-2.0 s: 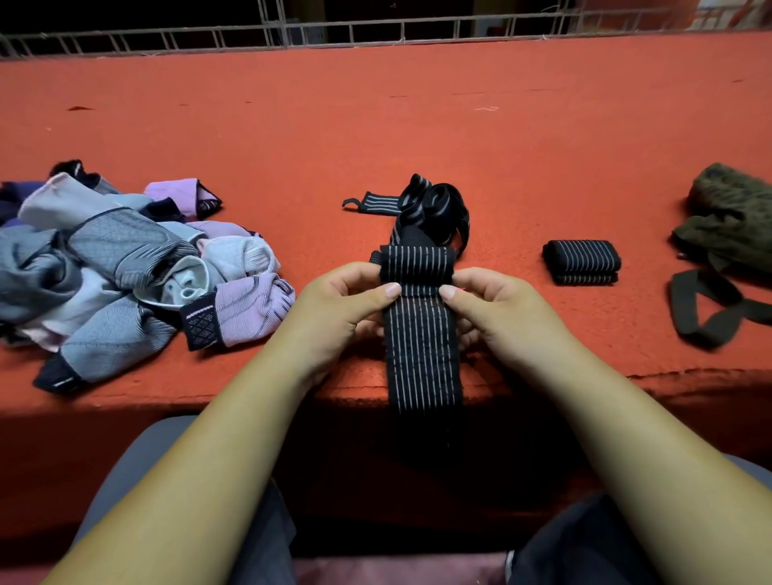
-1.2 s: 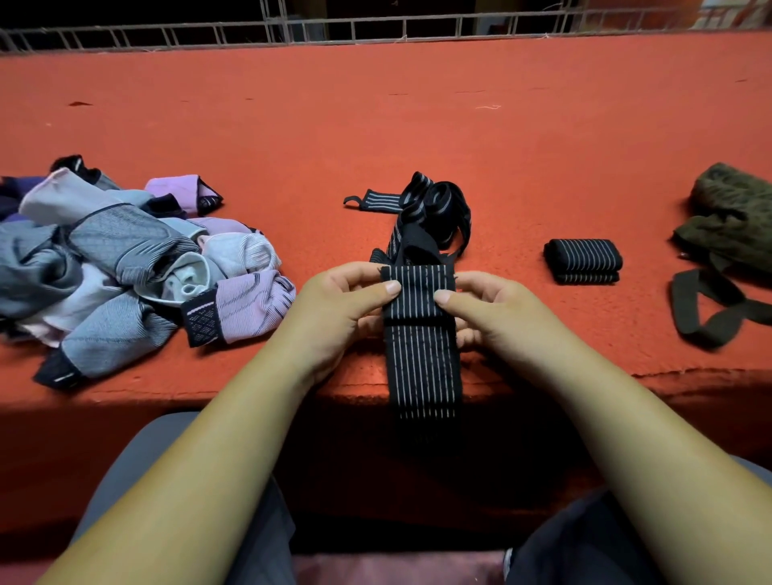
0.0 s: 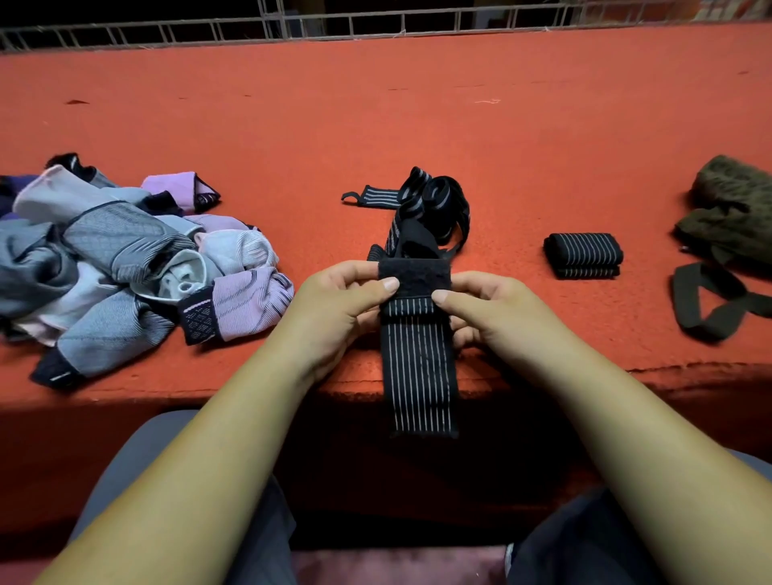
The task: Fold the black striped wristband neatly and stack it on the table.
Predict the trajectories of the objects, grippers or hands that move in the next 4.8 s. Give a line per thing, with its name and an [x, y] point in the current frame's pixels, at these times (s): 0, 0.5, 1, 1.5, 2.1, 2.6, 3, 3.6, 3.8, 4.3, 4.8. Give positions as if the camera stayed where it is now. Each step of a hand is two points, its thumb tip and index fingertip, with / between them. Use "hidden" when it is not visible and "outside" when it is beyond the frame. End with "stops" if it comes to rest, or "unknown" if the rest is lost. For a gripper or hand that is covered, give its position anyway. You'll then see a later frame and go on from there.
black wristband with thin white stripes: [417, 328] [418, 320] [418, 317] [423, 298] [420, 291] [427, 293] [471, 261] [592, 221] [593, 236] stops
left hand: [392, 288]/[396, 278] [391, 294]/[397, 282] [388, 275]/[399, 282] [384, 278]/[402, 281] [394, 293]/[401, 269] [406, 294]/[409, 282] [445, 277]/[440, 261] [555, 240]/[557, 223] [556, 255]/[569, 231] [548, 264]/[556, 237] [413, 264]/[395, 238]
right hand: [437, 299]/[426, 294] [444, 295]/[436, 298] [452, 289]/[433, 271] [450, 284]/[435, 289] [447, 289]/[433, 268] [458, 288]/[450, 256] [499, 264]/[510, 255] [620, 238]/[622, 219] [626, 245]/[620, 228] [633, 243]/[644, 226] [501, 256]/[494, 248]

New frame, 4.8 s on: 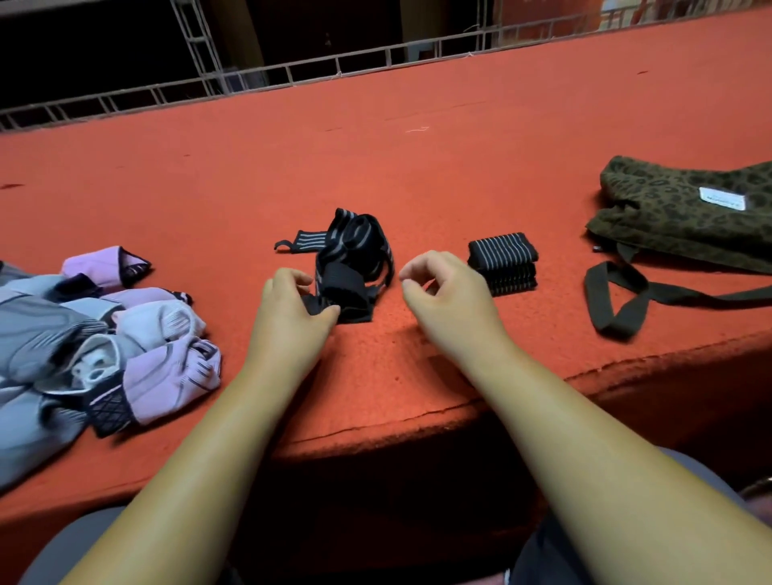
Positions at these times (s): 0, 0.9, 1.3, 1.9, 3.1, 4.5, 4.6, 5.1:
black wristband with thin white stripes: [343, 287] [364, 260] [349, 254] [334, 321] [340, 332] [332, 399] [327, 407] [322, 376]
black wristband with wide gray stripes: [323, 238] [304, 254] [280, 243] [171, 277] stops
left hand: [334, 308]/[311, 287] [269, 313]/[281, 299] [247, 316]/[263, 302] [270, 314]/[296, 286] [287, 322]/[299, 310] [273, 283]/[284, 291] [279, 287]/[288, 293] [269, 284]/[283, 291]
right hand: [413, 288]/[403, 283] [420, 271]/[410, 233] [435, 265]/[411, 232] [336, 302]/[348, 281] [323, 326]/[327, 319] [294, 357]/[313, 414] [303, 342]/[310, 381] [318, 332]/[318, 355]

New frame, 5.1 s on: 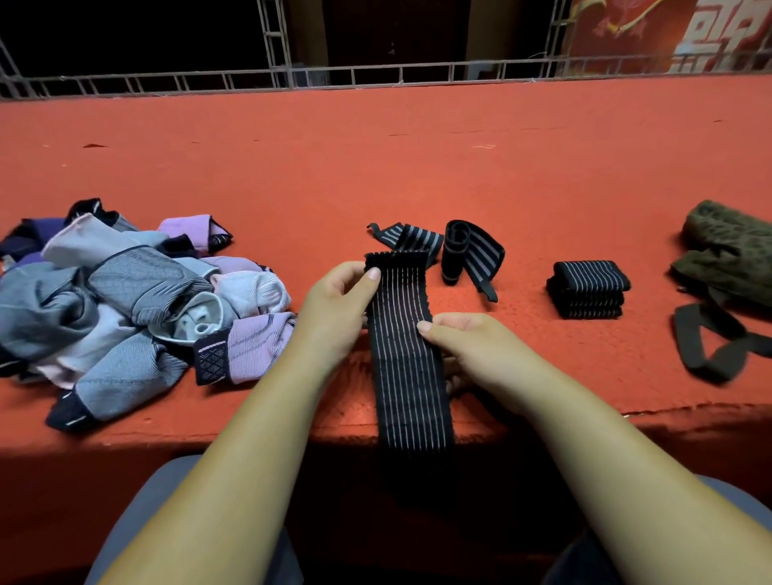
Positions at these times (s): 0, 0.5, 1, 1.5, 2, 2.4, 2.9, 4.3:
black wristband with thin white stripes: [408, 368] [415, 384] [416, 384] [419, 378] [415, 376] [422, 367] [426, 377] [433, 367]
left hand: [377, 271]/[387, 281] [387, 305]/[396, 291] [381, 327]/[398, 313] [394, 310]/[400, 306] [400, 294]/[406, 297] [399, 315]/[403, 305] [408, 313]/[411, 309] [407, 314]/[414, 313]
right hand: [419, 325]/[416, 346] [434, 323]/[412, 327] [447, 308]/[413, 319] [434, 331]/[418, 311] [430, 325]/[418, 326] [439, 310]/[425, 301] [445, 316]/[433, 295] [451, 313]/[436, 296]

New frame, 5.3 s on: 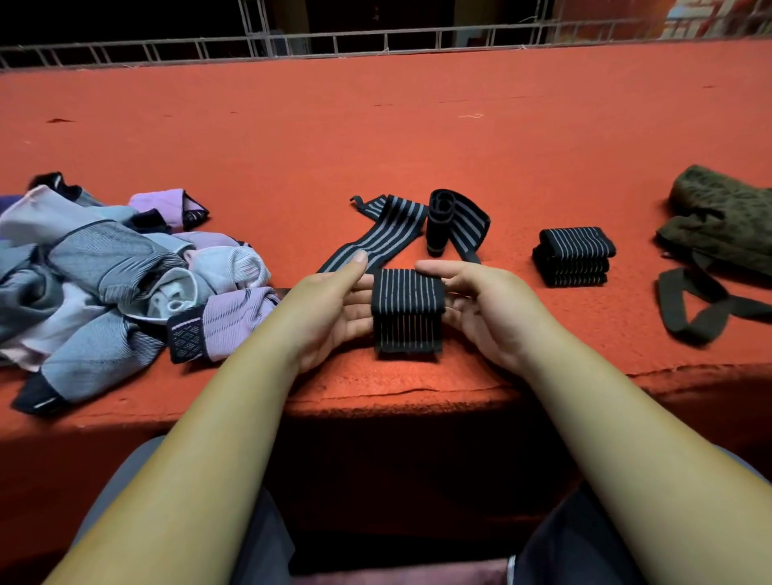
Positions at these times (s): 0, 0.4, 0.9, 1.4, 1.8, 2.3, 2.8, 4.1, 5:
black wristband with thin white stripes: [407, 310] [397, 287] [406, 276] [461, 261] [537, 229] [572, 234] [574, 228] stops
black wristband with wide gray stripes: [457, 223] [457, 223] [457, 223] [457, 223] [457, 223] [457, 223] [457, 223] [414, 210] [377, 256]
left hand: [369, 260]/[391, 284] [376, 272]/[383, 262] [390, 281]/[396, 283] [442, 279]/[440, 259] [516, 250]/[508, 240] [553, 259]/[568, 237] [497, 246]/[513, 226] [386, 193]/[395, 180] [273, 19]/outside
right hand: [445, 286]/[415, 269] [426, 281]/[413, 286] [431, 286]/[427, 283] [496, 267]/[506, 266] [585, 236]/[589, 232] [622, 245]/[611, 231] [615, 232]/[603, 220] [462, 233]/[455, 202] outside

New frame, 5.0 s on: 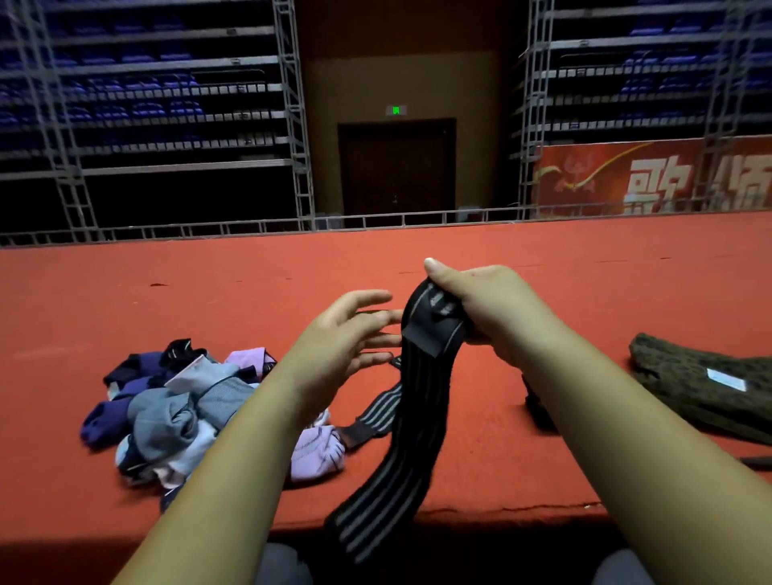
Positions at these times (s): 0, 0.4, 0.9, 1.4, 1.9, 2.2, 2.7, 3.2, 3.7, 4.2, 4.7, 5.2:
black wristband with wide gray stripes: [420, 410] [426, 392] [427, 408] [426, 410] [436, 457] [439, 457] [438, 469] [438, 459] [434, 459] [440, 483] [437, 469] [436, 476]
left hand: [384, 321]/[392, 301] [403, 343]/[418, 319] [377, 249]/[382, 250] [385, 291]/[385, 296] [419, 402]/[421, 396] [419, 416]/[425, 407] [419, 426]/[424, 416] [418, 422]/[420, 410] [410, 425]/[411, 412] [421, 447]/[422, 429] [423, 442]/[425, 434] [407, 440]/[418, 439]
right hand: [422, 258]/[435, 298] [438, 284]/[426, 299] [429, 344]/[408, 320] [433, 382]/[420, 381] [448, 406]/[430, 404] [451, 415]/[433, 412] [446, 408]/[430, 415] [444, 418]/[436, 406] [447, 438]/[435, 432] [453, 433]/[439, 429] [447, 442]/[442, 439] [462, 442]/[438, 425]

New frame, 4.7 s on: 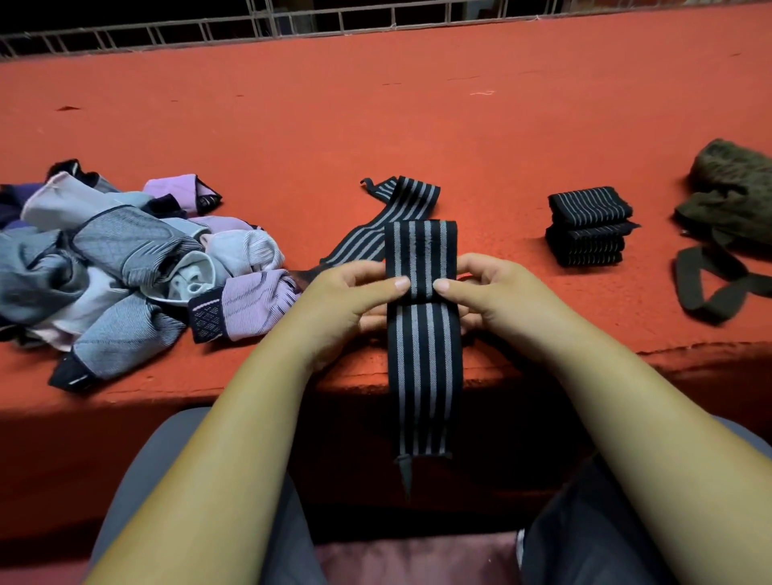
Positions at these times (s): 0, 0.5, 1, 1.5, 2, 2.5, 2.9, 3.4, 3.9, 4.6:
black wristband with wide gray stripes: [423, 320] [420, 328] [418, 324] [421, 319] [412, 316] [413, 293] [422, 269] [493, 252] [530, 247] [532, 245]
left hand: [404, 287]/[408, 276] [383, 284]/[398, 283] [398, 287]/[395, 264] [406, 303]/[405, 239] [379, 265]/[404, 282] [395, 275]/[402, 269] [407, 280]/[416, 279] [468, 272]/[475, 265] [503, 255]/[491, 259] [322, 280]/[320, 262]
right hand: [439, 286]/[431, 282] [460, 286]/[426, 264] [433, 289]/[421, 288] [438, 279]/[432, 285] [455, 285]/[421, 266] [438, 286]/[420, 288] [446, 273]/[428, 255] [514, 258]/[511, 251] [559, 267]/[547, 257] [468, 263]/[454, 261]

